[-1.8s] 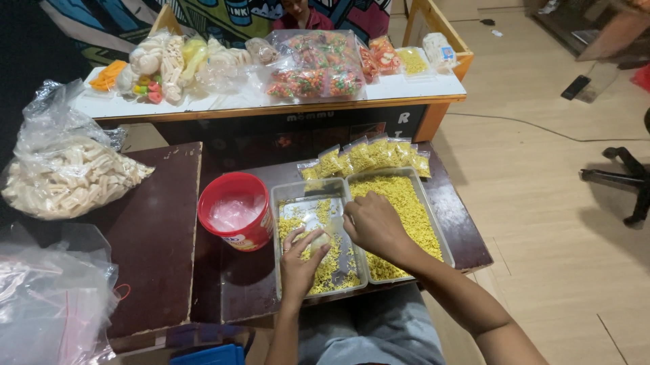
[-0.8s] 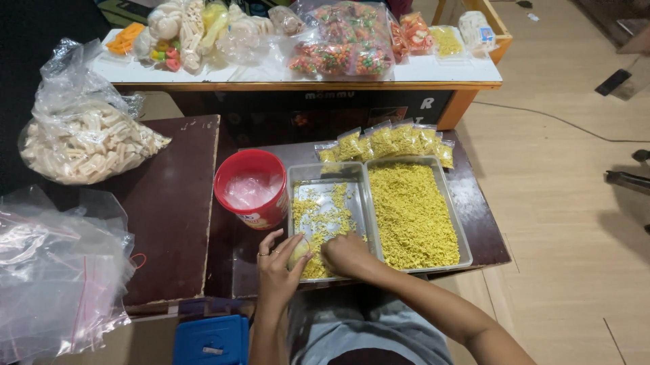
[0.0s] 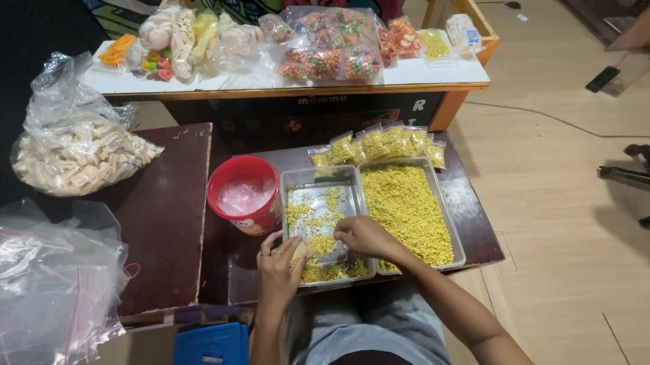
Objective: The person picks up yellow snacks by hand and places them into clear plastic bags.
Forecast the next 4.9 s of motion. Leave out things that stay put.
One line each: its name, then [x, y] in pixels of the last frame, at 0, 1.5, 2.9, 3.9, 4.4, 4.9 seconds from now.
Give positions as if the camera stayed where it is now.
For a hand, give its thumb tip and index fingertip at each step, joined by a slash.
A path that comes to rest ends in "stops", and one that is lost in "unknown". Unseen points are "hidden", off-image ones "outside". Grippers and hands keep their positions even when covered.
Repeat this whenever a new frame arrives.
small clear zip bag with yellow snacks: [299, 252] [295, 240] [300, 250] [334, 245] [335, 245] [343, 243]
small clear plastic scoop: [323, 243] hidden hidden [351, 232] [352, 230] [358, 227]
left hand: [308, 257]/[302, 237] [301, 249]/[288, 231] [311, 252]/[299, 231] [347, 254]/[336, 226] [352, 252]/[338, 224] [355, 250]/[342, 224]
right hand: [333, 235]/[333, 238] [361, 216]/[357, 222] [322, 259]/[329, 265] [359, 224]/[361, 227] [363, 220]/[365, 226] [366, 221]/[370, 224]

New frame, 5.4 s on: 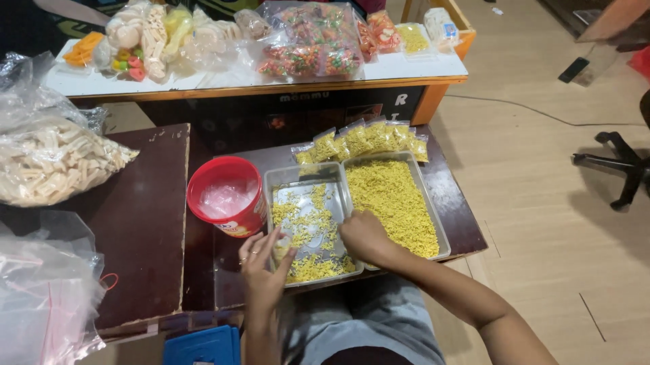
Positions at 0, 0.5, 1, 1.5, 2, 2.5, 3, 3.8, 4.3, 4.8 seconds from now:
small clear zip bag with yellow snacks: [281, 245] [264, 263] [281, 261] [291, 259] [304, 258] [319, 252] [325, 247] [264, 264] [261, 266] [273, 258]
small clear plastic scoop: hidden hidden hidden [314, 263] [326, 241] [333, 238] [338, 234] hidden hidden [306, 256]
left hand: [296, 253]/[279, 228] [277, 269]/[260, 243] [301, 265]/[282, 236] [304, 263]/[290, 232] [316, 266]/[306, 234] [335, 261]/[322, 230] [339, 257]/[325, 227] [280, 265]/[260, 238] [277, 267]/[257, 241] [284, 260]/[268, 236]
right hand: [355, 241]/[353, 244] [325, 262]/[330, 267] [300, 267]/[308, 271] [319, 253]/[322, 257] [333, 234]/[334, 235] [342, 230]/[343, 229] [345, 230]/[349, 234] [320, 264]/[328, 267] [293, 266]/[302, 272] [317, 247]/[318, 252]

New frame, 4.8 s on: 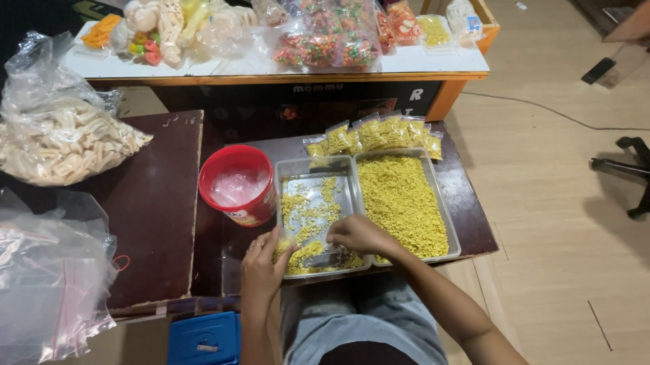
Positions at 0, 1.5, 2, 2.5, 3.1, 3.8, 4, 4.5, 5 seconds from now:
small clear zip bag with yellow snacks: [283, 247] [333, 236] [295, 237] [282, 244] [268, 249] [271, 251] [276, 249] [287, 247] [309, 243]
small clear plastic scoop: [316, 247] hidden hidden hidden hidden hidden hidden [320, 236] [329, 232]
left hand: [294, 250]/[278, 225] [346, 244]/[335, 213] [308, 241]/[298, 226] [293, 247]/[276, 218] [275, 249]/[267, 226] [285, 255]/[270, 232] [290, 255]/[275, 229] [301, 254]/[289, 226] [320, 249]/[312, 220]
right hand: [328, 239]/[327, 244] [363, 216]/[359, 215] [363, 203]/[359, 213] [353, 198]/[346, 189] [311, 201]/[308, 196] [310, 252]/[316, 254] [314, 258]/[321, 263] [328, 230]/[329, 231] [336, 223]/[337, 223]

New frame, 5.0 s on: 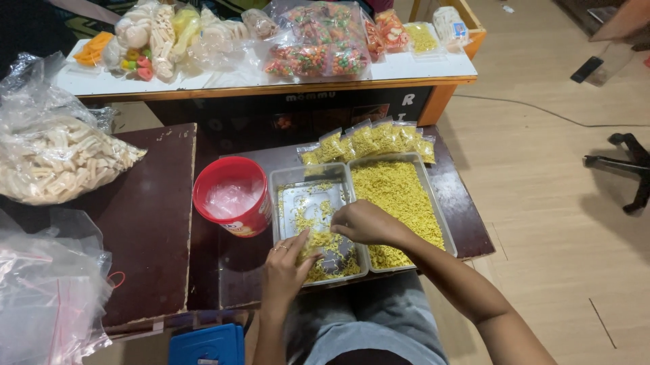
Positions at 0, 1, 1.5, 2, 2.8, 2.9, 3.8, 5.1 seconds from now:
small clear zip bag with yellow snacks: [305, 251] [322, 243] [322, 238] [307, 236] [322, 242] [322, 241] [329, 248] [330, 252]
small clear plastic scoop: [324, 239] [329, 229] [332, 225] [342, 208] hidden hidden hidden hidden
left hand: [316, 257]/[307, 228] [327, 246]/[315, 216] [328, 248]/[321, 230] [316, 243]/[308, 223] [328, 242]/[330, 232] [326, 243]/[325, 232] [323, 239]/[325, 235] [327, 243]/[325, 239]
right hand: [330, 230]/[331, 231] [336, 223]/[335, 221] [340, 215]/[338, 216] [346, 210]/[348, 205] [342, 232]/[337, 227] [342, 234]/[340, 228] [340, 244]/[336, 234] [339, 244]/[338, 237]

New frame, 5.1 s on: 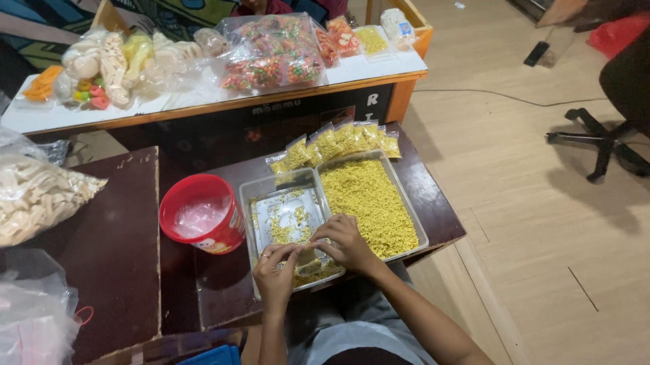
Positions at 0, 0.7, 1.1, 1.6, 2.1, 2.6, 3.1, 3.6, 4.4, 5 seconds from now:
small clear zip bag with yellow snacks: [306, 258] [307, 259] [309, 258] [308, 259] [310, 259] [309, 260] [308, 257] [305, 255] [310, 143] [292, 152]
left hand: [301, 249]/[298, 245] [301, 250]/[300, 246] [302, 250]/[300, 245] [299, 251]/[298, 248] [308, 253]/[306, 250] [302, 253]/[301, 250] [298, 251]/[294, 249] [287, 249]/[285, 249] [297, 250]/[291, 250] [267, 252]/[269, 247]
right hand: [314, 248]/[312, 241] [313, 246]/[314, 242] [316, 242]/[318, 237] [313, 247]/[312, 242] [314, 247]/[313, 242] [312, 248]/[314, 242] [315, 246]/[320, 240] [310, 251]/[313, 238] [295, 147]/[310, 135] [283, 208]/[291, 196]

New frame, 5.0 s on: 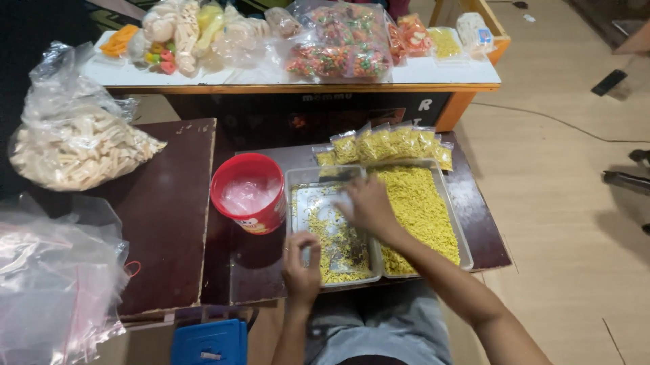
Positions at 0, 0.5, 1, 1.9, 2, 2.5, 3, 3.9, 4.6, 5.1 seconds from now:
small empty clear zip bag: hidden [261, 193] [261, 179] [341, 241] [341, 242] [340, 254] [338, 248] [287, 242] stops
small clear plastic scoop: [343, 207] [336, 255] [337, 256] hidden hidden hidden hidden hidden hidden hidden
left hand: [316, 245]/[316, 240] [262, 195]/[255, 192] [255, 185]/[253, 185] [333, 241]/[322, 222] [326, 239]/[316, 218] [351, 266]/[339, 232] [351, 259]/[343, 230] [297, 247]/[277, 228] [301, 246]/[277, 231] [296, 246]/[275, 234]
right hand: [333, 203]/[341, 192] [326, 253]/[331, 248] [328, 253]/[334, 249] [350, 230]/[351, 227] [352, 230]/[353, 230] [344, 239]/[357, 248] [345, 240]/[348, 242] [368, 212]/[357, 214] [305, 184]/[307, 194] [331, 191]/[326, 195]

